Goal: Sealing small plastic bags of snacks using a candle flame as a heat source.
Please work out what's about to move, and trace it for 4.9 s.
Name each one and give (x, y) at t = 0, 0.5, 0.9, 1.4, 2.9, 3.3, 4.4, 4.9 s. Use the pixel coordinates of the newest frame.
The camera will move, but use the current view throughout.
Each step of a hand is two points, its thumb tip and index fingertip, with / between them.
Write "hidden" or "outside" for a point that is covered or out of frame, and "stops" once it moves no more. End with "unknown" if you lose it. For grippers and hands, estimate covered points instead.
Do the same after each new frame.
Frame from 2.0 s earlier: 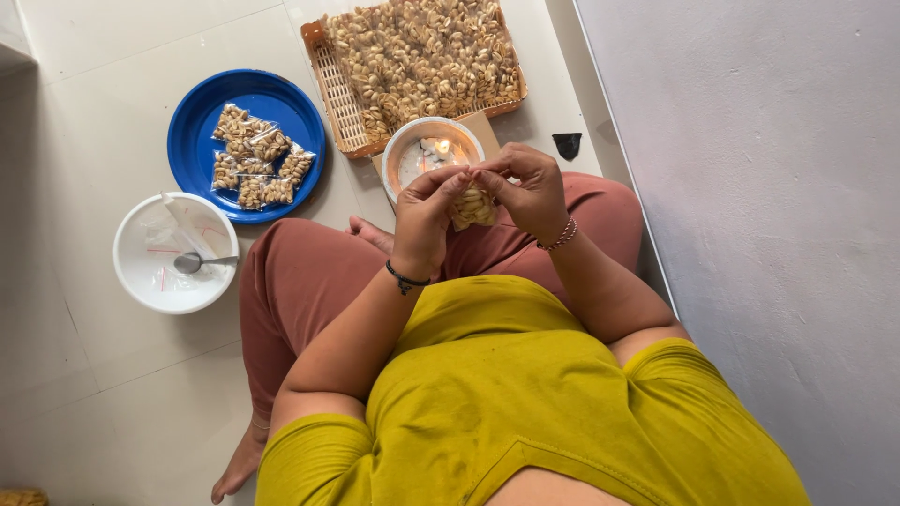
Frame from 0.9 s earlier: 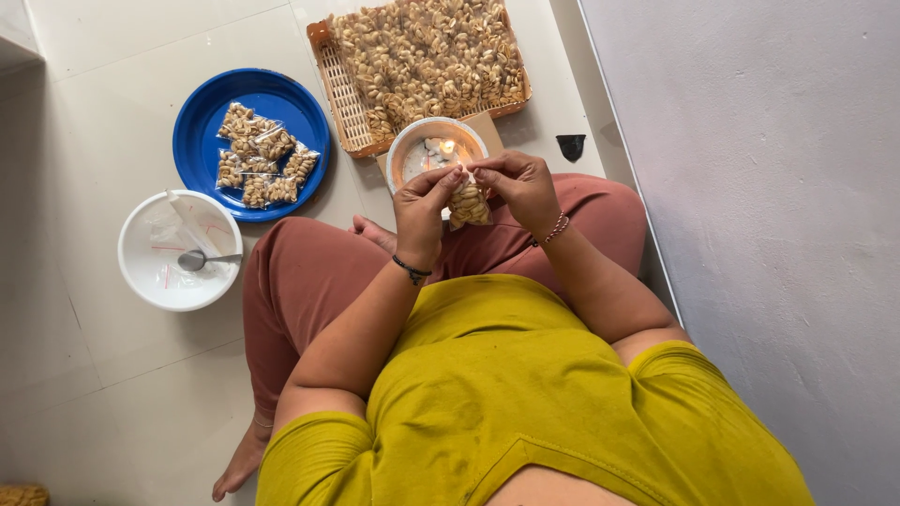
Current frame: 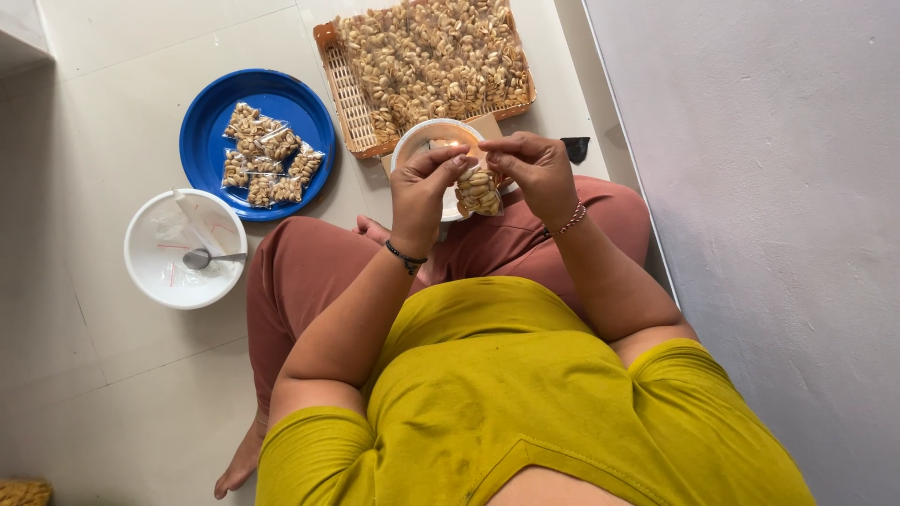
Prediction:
left hand: (466, 159)/(467, 147) (459, 172)/(460, 168) (469, 173)/(452, 176) (480, 189)/(472, 171) (463, 172)/(462, 169) (486, 181)/(481, 170) (467, 179)/(467, 177) (478, 185)/(474, 176)
right hand: (489, 155)/(486, 145) (494, 169)/(493, 167) (497, 171)/(483, 176) (484, 183)/(482, 180) (503, 163)/(499, 163) (485, 176)/(482, 176) (489, 170)/(487, 175) (480, 178)/(479, 183)

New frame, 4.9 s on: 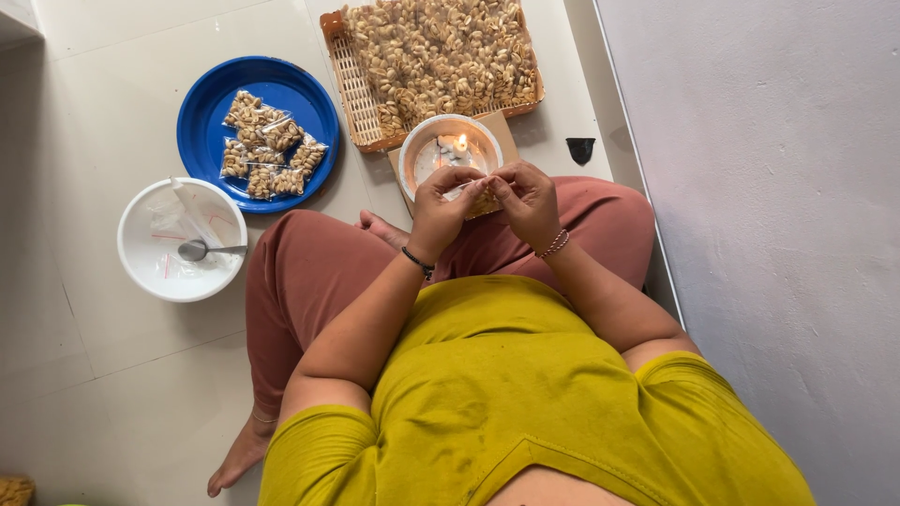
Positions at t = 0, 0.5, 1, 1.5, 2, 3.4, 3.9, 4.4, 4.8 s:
small clear bag of peanuts: (482, 198) (480, 198) (483, 195) (482, 192) (461, 177) (469, 161) (481, 156) (485, 159) (471, 163)
left hand: (486, 184)/(483, 175) (483, 178)/(481, 176) (476, 180)/(476, 177) (464, 174)/(467, 173) (439, 164)/(438, 167) (441, 143)/(445, 146) (456, 147)/(459, 144) (459, 145)/(461, 147) (445, 150)/(447, 150)
right hand: (488, 178)/(487, 182) (484, 181)/(484, 179) (492, 175)/(493, 176) (492, 167)/(491, 167) (471, 152)/(468, 152) (482, 139)/(479, 144) (496, 136)/(492, 141) (498, 138)/(494, 142) (486, 140)/(483, 145)

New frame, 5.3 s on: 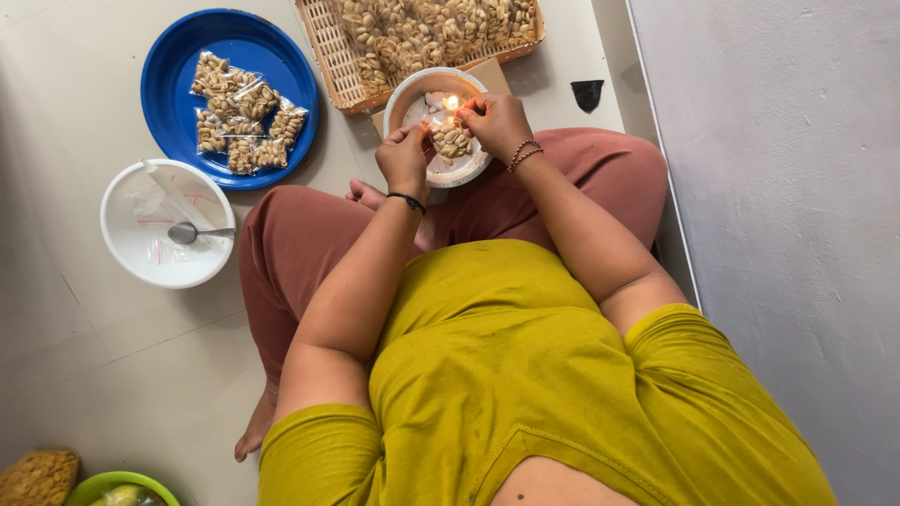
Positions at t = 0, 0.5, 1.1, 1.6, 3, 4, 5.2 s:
small clear bag of peanuts: (450, 138) (468, 132) (451, 142) (448, 185) (461, 127) (318, 156) (165, 112)
left hand: (418, 127)/(425, 125) (437, 120)/(441, 118) (421, 127)/(426, 129) (429, 179)/(430, 177) (470, 175)/(440, 131) (308, 158)/(295, 157) (201, 128)/(197, 121)
right hand: (463, 115)/(463, 123) (482, 107)/(480, 112) (465, 119)/(464, 126) (452, 173)/(449, 167) (468, 154)/(476, 148) (501, 197)/(492, 183) (431, 10)/(431, 9)

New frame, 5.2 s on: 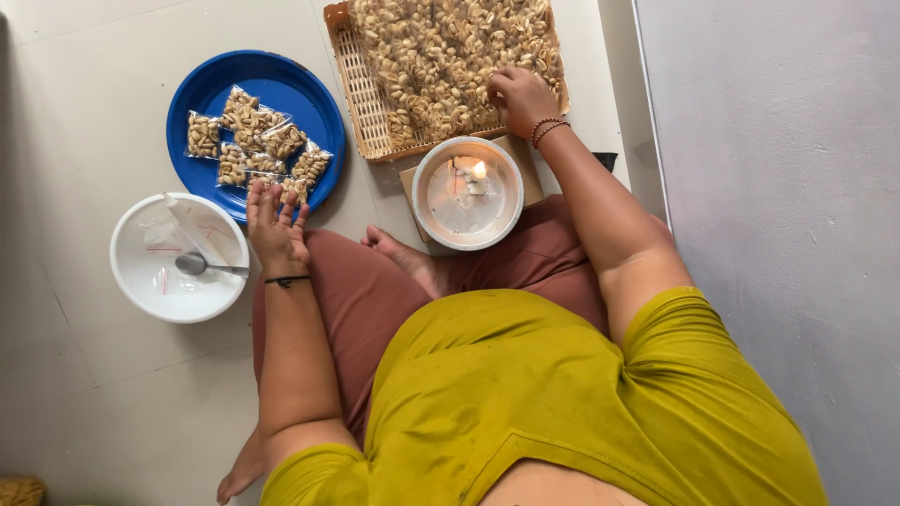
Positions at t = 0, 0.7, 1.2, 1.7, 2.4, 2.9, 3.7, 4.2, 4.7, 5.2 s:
small clear bag of peanuts: (499, 96) (539, 239) (555, 308) (567, 312) (544, 317) (542, 315) (542, 322) (546, 314) (548, 320) (548, 324)
left hand: (265, 191)/(258, 179) (526, 282)/(501, 208) (559, 317)/(569, 283) (577, 323)/(580, 295) (538, 297)/(548, 294) (534, 293)/(534, 282) (531, 298)/(537, 297) (535, 293)/(542, 292) (547, 299)/(543, 294) (541, 299)/(541, 296)
right hand: (494, 97)/(495, 97) (559, 228)/(565, 230) (596, 312)/(577, 298) (585, 321)/(589, 293) (565, 300)/(564, 286) (572, 297)/(568, 299) (567, 302)/(564, 303) (556, 290)/(557, 285) (556, 296)/(559, 294) (560, 301)/(563, 298)

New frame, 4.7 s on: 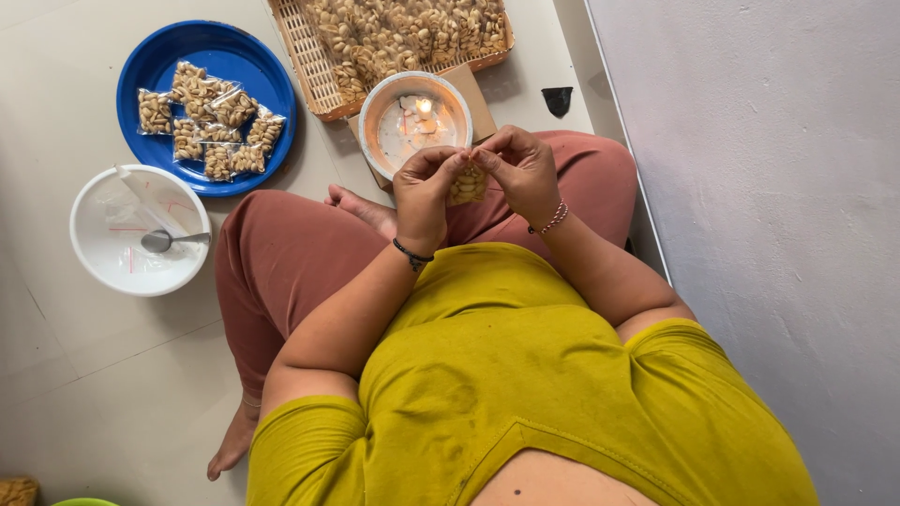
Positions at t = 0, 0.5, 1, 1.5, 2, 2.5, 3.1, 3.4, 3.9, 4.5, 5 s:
small clear bag of peanuts: (468, 180) (469, 185) (474, 189) (477, 193) (476, 196) (475, 194) (463, 193) (465, 187) (467, 192) (467, 197) (468, 200)
left hand: (462, 154)/(460, 153) (456, 155)/(457, 156) (456, 160)/(458, 154) (453, 163)/(455, 153) (452, 166)/(454, 148) (407, 156)/(421, 154) (444, 174)/(437, 146) (456, 165)/(458, 158) (451, 164)/(456, 158) (450, 169)/(454, 161) (443, 178)/(446, 182)
right hand: (472, 152)/(476, 152) (476, 157)/(480, 155) (483, 159)/(485, 154) (484, 161)/(485, 152) (484, 163)/(485, 153) (480, 167)/(480, 157) (466, 162)/(467, 154) (471, 162)/(469, 146) (476, 163)/(474, 153) (479, 169)/(477, 157) (478, 172)/(475, 174)

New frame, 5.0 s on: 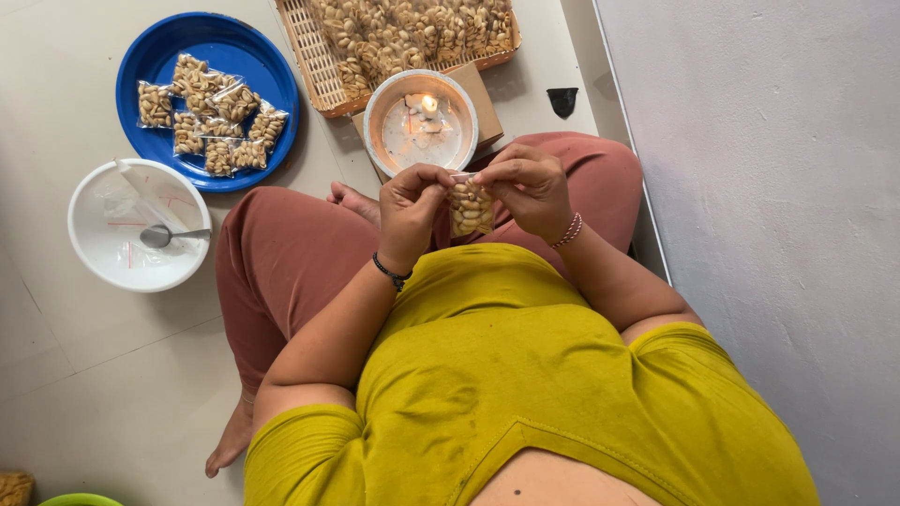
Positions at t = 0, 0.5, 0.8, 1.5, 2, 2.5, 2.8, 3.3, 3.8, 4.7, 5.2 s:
small clear bag of peanuts: (471, 205) (463, 193) (465, 193) (452, 189) (456, 188) (459, 192) (462, 192) (468, 192) (472, 185) (468, 200) (467, 201)
left hand: (446, 183)/(449, 187) (457, 177)/(439, 180) (459, 178)/(452, 161) (441, 169)/(445, 170) (448, 171)/(451, 173) (449, 172)/(452, 175) (451, 174)/(455, 174) (452, 179)/(463, 173) (455, 170)/(453, 168) (461, 179)/(462, 179) (461, 181)/(459, 178)
right hand: (481, 178)/(478, 180) (491, 176)/(469, 164) (472, 166)/(468, 171) (459, 170)/(453, 167) (460, 172)/(454, 171) (461, 173)/(458, 172) (463, 173)/(460, 172) (474, 172)/(473, 172) (482, 166)/(481, 165) (471, 179)/(470, 177) (473, 175)/(470, 176)

